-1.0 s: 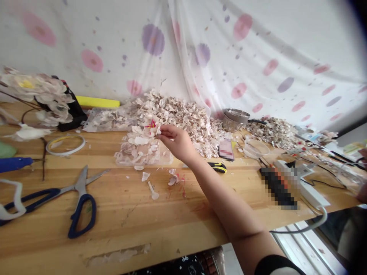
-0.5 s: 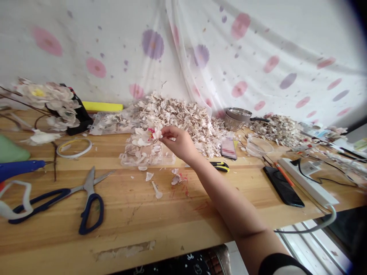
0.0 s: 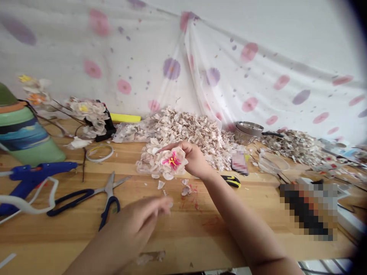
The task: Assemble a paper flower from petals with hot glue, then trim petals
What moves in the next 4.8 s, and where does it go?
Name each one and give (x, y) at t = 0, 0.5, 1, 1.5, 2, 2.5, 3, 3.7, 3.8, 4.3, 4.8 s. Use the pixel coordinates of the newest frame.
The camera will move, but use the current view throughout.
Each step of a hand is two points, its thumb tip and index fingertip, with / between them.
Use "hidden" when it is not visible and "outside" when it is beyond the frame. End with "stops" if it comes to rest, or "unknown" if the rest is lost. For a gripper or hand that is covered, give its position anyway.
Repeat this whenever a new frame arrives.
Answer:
pale paper flower with pink center and stem: (173, 161) (166, 189) (163, 183) (157, 186) (151, 195) (151, 192) (145, 191) (124, 167) (108, 171) (104, 181) (59, 198)
left hand: (154, 208)/(158, 197) (156, 178)/(151, 156) (154, 187)/(159, 177) (150, 186)/(155, 182) (148, 188)/(149, 190) (143, 188)/(151, 184) (146, 188)/(152, 187) (131, 180)/(136, 180) (116, 185)/(123, 185) (105, 199)/(122, 195) (63, 219)/(83, 214)
right hand: (166, 159)/(177, 158) (154, 178)/(162, 177) (146, 194)/(160, 185) (142, 197)/(155, 196) (134, 200)/(151, 202) (137, 194)/(157, 201) (135, 199)/(155, 205) (142, 218)/(129, 203) (141, 205)/(137, 203) (112, 201)/(116, 210) (105, 212)/(114, 216)

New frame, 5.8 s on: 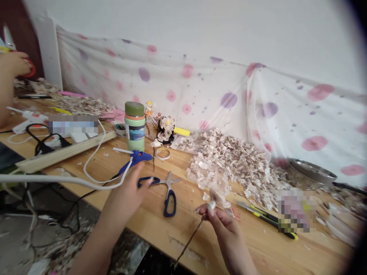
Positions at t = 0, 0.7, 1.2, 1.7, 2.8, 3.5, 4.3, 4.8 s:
pale paper flower with pink center and stem: (217, 199) (210, 207) (207, 204) (201, 205) (236, 223) (206, 233) (197, 188) (202, 193)
blue hot glue gun: (138, 157) (134, 153) (139, 151) (190, 183) (252, 200) (250, 213) (252, 239) (234, 234)
left hand: (149, 177)/(145, 164) (126, 166)/(127, 163) (133, 165)/(132, 166) (182, 209)/(179, 198) (227, 245)/(234, 231) (218, 231)/(210, 228) (203, 203)/(200, 204) (209, 209)/(204, 213)
right hand: (207, 208)/(197, 213) (202, 219)/(191, 228) (198, 218)/(188, 227) (193, 224)/(184, 219) (228, 233)/(219, 229) (231, 246)/(227, 242) (228, 237)/(227, 236) (210, 238)/(212, 240)

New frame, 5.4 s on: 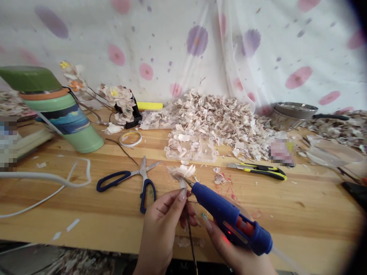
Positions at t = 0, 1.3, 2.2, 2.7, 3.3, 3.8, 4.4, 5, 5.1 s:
pale paper flower with pink center and stem: (182, 173) (179, 173) (138, 192) (127, 188) (149, 176) (160, 169) (162, 167) (165, 167) (166, 167)
blue hot glue gun: (227, 216) (227, 214) (155, 131) (144, 138) stops
left hand: (191, 193)/(190, 197) (186, 192)/(187, 195) (132, 236)/(154, 223) (127, 228)/(144, 215) (153, 205)/(160, 200) (163, 186)/(168, 187) (168, 185)/(171, 186) (169, 184)/(173, 186) (170, 184)/(173, 186)
right hand: (205, 212)/(213, 225) (204, 217)/(211, 225) (143, 136)/(149, 138) (136, 143)/(142, 143) (179, 133)/(180, 131) (184, 133)/(184, 131) (197, 138)/(198, 138) (194, 145)/(192, 143) (193, 142)/(189, 140)

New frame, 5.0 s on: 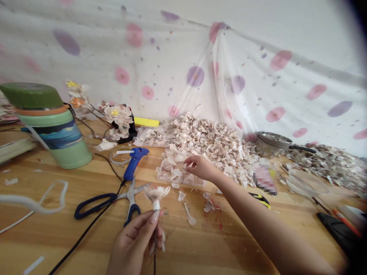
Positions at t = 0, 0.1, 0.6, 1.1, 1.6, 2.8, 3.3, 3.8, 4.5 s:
pale paper flower with pink center and stem: (156, 193) (157, 194) (157, 194) (162, 198) (165, 198) (174, 195) (177, 196) (179, 201) (175, 202)
single pale paper petal: hidden hidden (181, 158) (186, 166) (187, 178) (179, 190) (184, 195) (188, 201) (181, 204)
left hand: (159, 215)/(161, 215) (159, 215)/(162, 215) (158, 214)/(162, 214) (166, 222)/(168, 220) (170, 222)/(171, 222) (179, 220)/(179, 222) (180, 229)/(181, 229) (183, 236)/(185, 240) (181, 235)/(184, 235)
right hand: (186, 167)/(184, 165) (185, 164)/(182, 162) (177, 156)/(177, 155) (187, 167)/(187, 162) (189, 182)/(188, 169) (183, 194)/(186, 195) (186, 204)/(191, 205) (192, 207)/(205, 191) (205, 226)/(191, 227)

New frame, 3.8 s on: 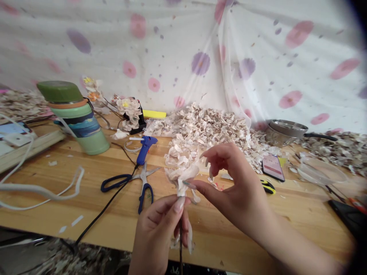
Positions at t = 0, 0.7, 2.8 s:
pale paper flower with pink center and stem: (182, 173) (179, 176) (174, 203)
left hand: (186, 200)/(188, 205) (184, 199)/(187, 202) (178, 208)/(177, 222)
right hand: (193, 178)/(204, 163) (202, 190)/(190, 188) (201, 207)/(187, 211)

